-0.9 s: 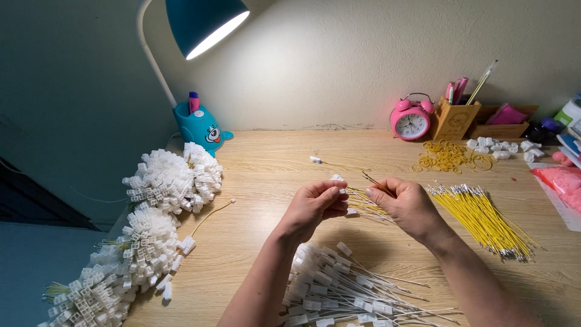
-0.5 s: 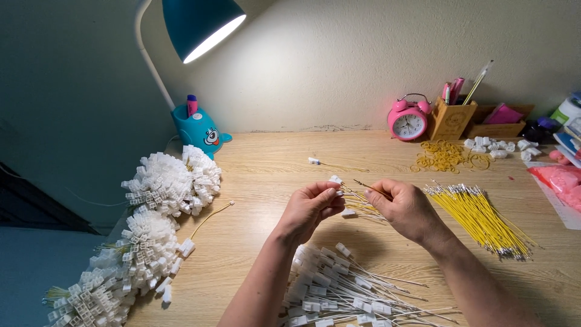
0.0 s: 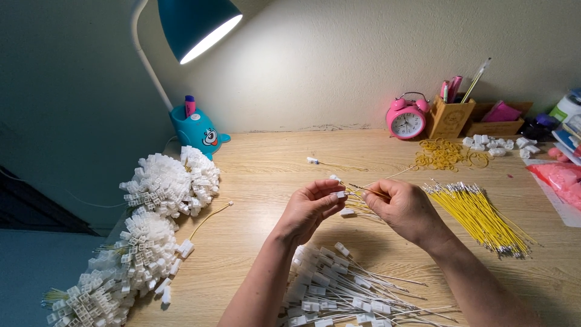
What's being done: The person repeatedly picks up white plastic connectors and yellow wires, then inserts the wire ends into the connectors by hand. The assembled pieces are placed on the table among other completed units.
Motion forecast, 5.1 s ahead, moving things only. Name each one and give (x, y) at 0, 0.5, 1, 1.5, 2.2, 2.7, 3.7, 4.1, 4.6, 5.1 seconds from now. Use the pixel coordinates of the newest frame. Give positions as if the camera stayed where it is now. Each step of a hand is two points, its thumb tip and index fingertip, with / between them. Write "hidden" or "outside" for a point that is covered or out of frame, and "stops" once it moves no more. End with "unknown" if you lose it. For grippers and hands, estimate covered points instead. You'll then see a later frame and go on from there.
white connector with white wire: (340, 194) (343, 198) (345, 200) (349, 206) (349, 205) hidden hidden hidden hidden hidden
yellow wire: hidden hidden hidden hidden hidden (376, 176) (355, 196) (355, 195) (359, 190) (360, 189)
left hand: (339, 196)/(337, 181) (339, 199)/(340, 183) (342, 201)/(343, 184) (346, 206)/(348, 188) (345, 205)/(345, 186) (330, 198)/(330, 182) (348, 203)/(348, 199) (346, 194)/(345, 195) (345, 193)/(345, 194) (334, 188)/(338, 185)
right hand: (368, 199)/(366, 203) (370, 199)/(370, 201) (369, 201)/(369, 203) (367, 205)/(366, 205) (360, 206)/(360, 206) (370, 179)/(365, 181) (360, 198)/(360, 208) (358, 203)/(355, 208) (357, 200)/(356, 194) (365, 199)/(363, 202)

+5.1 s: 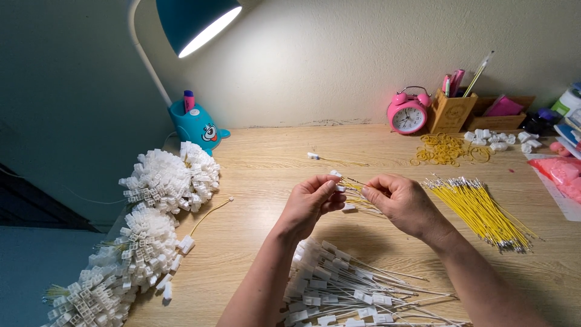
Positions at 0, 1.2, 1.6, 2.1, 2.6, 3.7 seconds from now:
white connector with white wire: (340, 189) (348, 193) (351, 194) (316, 188) (316, 188) hidden
white connector with white wire: hidden (343, 255) (343, 255) (343, 255) (344, 254) (342, 196)
yellow wire: hidden hidden hidden (383, 165) (361, 179) (361, 190)
left hand: (334, 183)/(338, 180) (344, 192)/(345, 183) (346, 193)/(348, 185) (323, 197)/(323, 176) (337, 255)/(335, 243) (337, 193)/(341, 190)
right hand: (365, 194)/(364, 196) (364, 191)/(364, 195) (361, 192)/(361, 196) (375, 172)/(369, 172) (365, 184)/(362, 189) (365, 196)/(361, 198)

